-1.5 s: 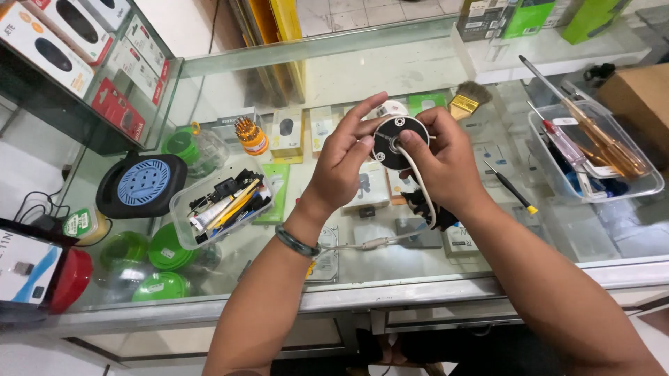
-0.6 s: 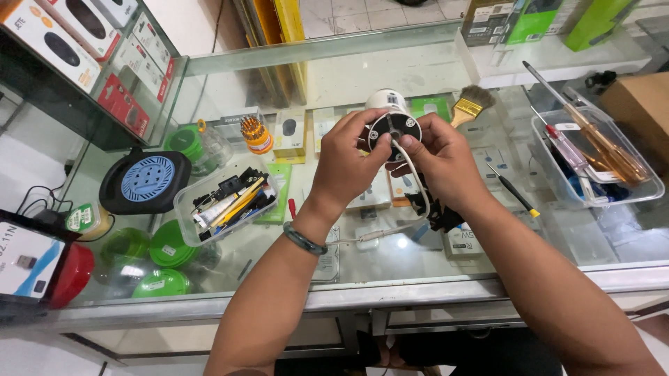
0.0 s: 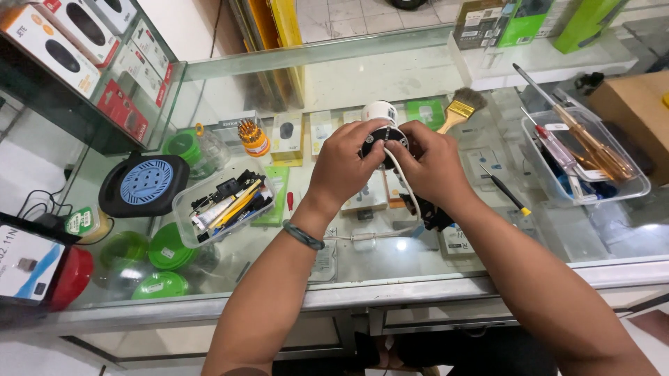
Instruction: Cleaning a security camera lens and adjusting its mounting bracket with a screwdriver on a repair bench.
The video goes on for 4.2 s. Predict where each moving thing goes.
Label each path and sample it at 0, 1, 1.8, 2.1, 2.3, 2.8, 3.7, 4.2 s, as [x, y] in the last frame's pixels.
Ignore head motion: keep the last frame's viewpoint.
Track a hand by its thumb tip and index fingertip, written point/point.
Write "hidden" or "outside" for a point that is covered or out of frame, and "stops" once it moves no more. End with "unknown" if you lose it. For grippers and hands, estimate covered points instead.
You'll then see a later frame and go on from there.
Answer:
white bullet security camera with cable: [382, 127] [392, 109] [386, 110] [381, 123] [375, 139] [373, 141] [385, 137] [383, 138]
left hand: [382, 140]/[386, 122] [381, 144]/[378, 118] [382, 151]/[376, 131] [366, 132]/[374, 110] [378, 137]/[387, 120] [381, 147]/[385, 130] [365, 128]/[377, 114] [375, 134]/[377, 111]
right hand: [395, 142]/[396, 139] [407, 132]/[398, 137] [397, 139]/[393, 152] [392, 150]/[390, 163] [390, 153]/[388, 169] [391, 146]/[385, 168] [419, 123]/[402, 157] [418, 131]/[397, 147]

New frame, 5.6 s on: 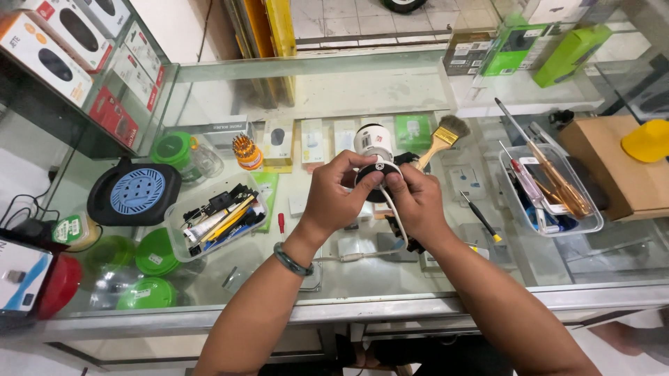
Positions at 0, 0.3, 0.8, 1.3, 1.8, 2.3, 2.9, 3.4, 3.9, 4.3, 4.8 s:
left hand: [378, 174]/[376, 158] [382, 175]/[380, 164] [377, 170]/[380, 163] [377, 166]/[381, 154] [374, 162]/[380, 156] [374, 163]/[381, 151] [368, 161]/[367, 159] [368, 166]/[366, 170] [371, 164]/[367, 177] [374, 167]/[377, 167] [366, 174]/[368, 175]
right hand: [394, 172]/[393, 195] [387, 176]/[389, 202] [382, 177]/[385, 204] [386, 173]/[388, 204] [382, 176]/[383, 201] [388, 176]/[390, 203] [391, 165]/[392, 189] [382, 173]/[389, 197] [378, 177]/[381, 194] [385, 171]/[391, 186] [376, 182]/[391, 195]

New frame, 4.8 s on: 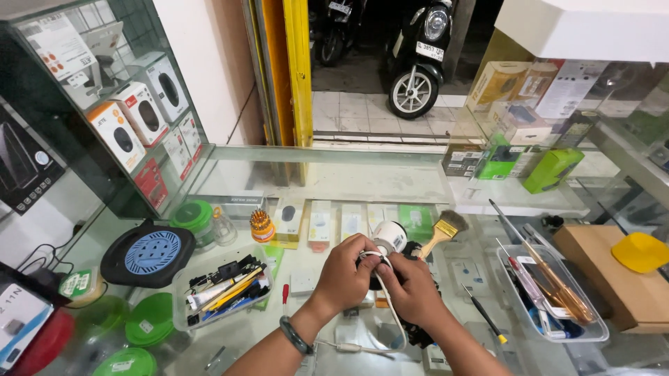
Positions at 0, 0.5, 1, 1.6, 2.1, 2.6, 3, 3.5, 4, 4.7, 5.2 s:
white bullet security camera with cable: [387, 244] [379, 237] [378, 233] [379, 232] [385, 227] [382, 227] [384, 225] [391, 212] [397, 203] [353, 244] [352, 238]
left hand: [373, 257]/[375, 258] [366, 252]/[367, 253] [376, 250]/[380, 240] [374, 260]/[385, 249] [380, 260]/[382, 254] [381, 253]/[380, 244] [381, 258]/[380, 257] [385, 255]/[389, 239] [388, 258]/[398, 249] [332, 216]/[330, 203] [336, 221]/[323, 194]
right hand: [382, 265]/[395, 281] [383, 259]/[395, 276] [390, 255]/[391, 275] [387, 261]/[394, 279] [386, 258]/[393, 273] [402, 246]/[394, 271] [387, 260]/[396, 270] [398, 252]/[398, 267] [390, 258]/[387, 245] [381, 287]/[389, 252] [391, 274]/[387, 262]

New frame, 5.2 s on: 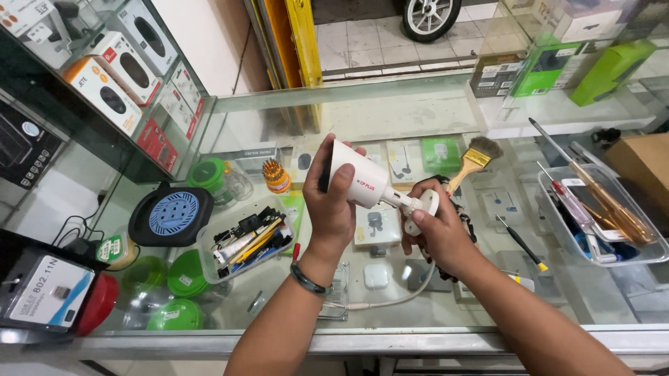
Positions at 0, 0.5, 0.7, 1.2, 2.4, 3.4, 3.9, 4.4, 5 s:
white bullet security camera with cable: [370, 183] [392, 181] [387, 188] [378, 195] [367, 169] [394, 185] [392, 176] [396, 179] [397, 177]
left hand: [350, 166]/[333, 137] [375, 175]/[363, 137] [364, 166]/[369, 154] [351, 167]/[358, 158] [387, 172]/[383, 167] [401, 190]/[401, 183] [401, 190]/[399, 189] [388, 176]/[391, 181] [383, 176]/[389, 169]
right hand: [416, 217]/[411, 204] [445, 175]/[440, 166] [440, 190]/[441, 178] [421, 207]/[439, 197] [431, 211]/[406, 203] [414, 196]/[411, 219] [408, 193]/[407, 217] [407, 200]/[405, 221] [420, 183]/[409, 217]

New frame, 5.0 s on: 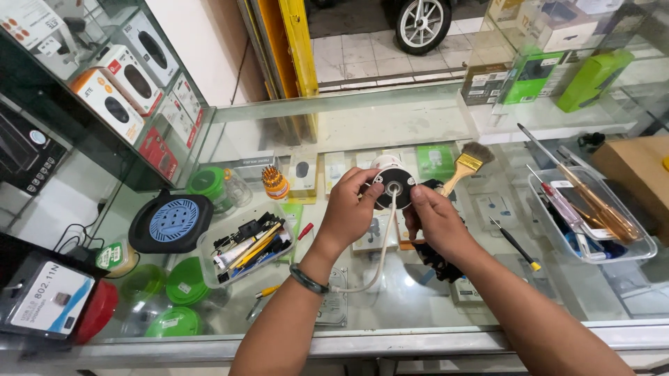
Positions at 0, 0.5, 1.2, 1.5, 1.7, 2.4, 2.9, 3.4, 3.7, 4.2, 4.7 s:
white bullet security camera with cable: [391, 180] [400, 173] [401, 175] [400, 176] [401, 178] [400, 180] [408, 177] [410, 182] [407, 171] [408, 171] [430, 157]
left hand: [378, 179]/[383, 172] [391, 192]/[395, 183] [393, 199]/[390, 188] [393, 199]/[387, 189] [393, 198]/[387, 190] [390, 184]/[388, 192] [407, 196]/[400, 186] [406, 193]/[407, 185] [399, 186]/[396, 187] [402, 191]/[399, 191] [418, 217]/[417, 213]
right hand: [413, 185]/[404, 219] [412, 186]/[408, 220] [404, 198]/[405, 212] [406, 195]/[401, 217] [407, 197]/[401, 216] [416, 190]/[410, 229] [420, 185]/[426, 215] [411, 189]/[422, 219] [417, 187]/[415, 216] [416, 188]/[422, 218] [431, 182]/[408, 179]

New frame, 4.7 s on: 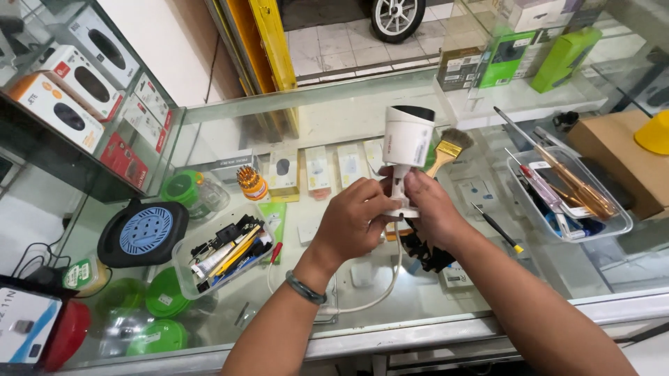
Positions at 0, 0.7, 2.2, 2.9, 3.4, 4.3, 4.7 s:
white bullet security camera with cable: [407, 149] [382, 191] [347, 177] [348, 177] [331, 172] [341, 176] [342, 176]
black cloth: [428, 247] [428, 247] [338, 202] [346, 192] [344, 196] [353, 188] [356, 185]
left hand: [398, 212]/[396, 208] [402, 223]/[369, 157] [365, 189]/[346, 153] [362, 192]/[346, 155] [345, 181]/[321, 146] [358, 191]/[335, 151] [361, 187]/[336, 153]
right hand: [409, 175]/[387, 173] [381, 211]/[393, 215] [352, 221]/[338, 220] [347, 223]/[347, 195] [338, 228]/[342, 174] [354, 231]/[347, 192] [349, 220]/[353, 181]

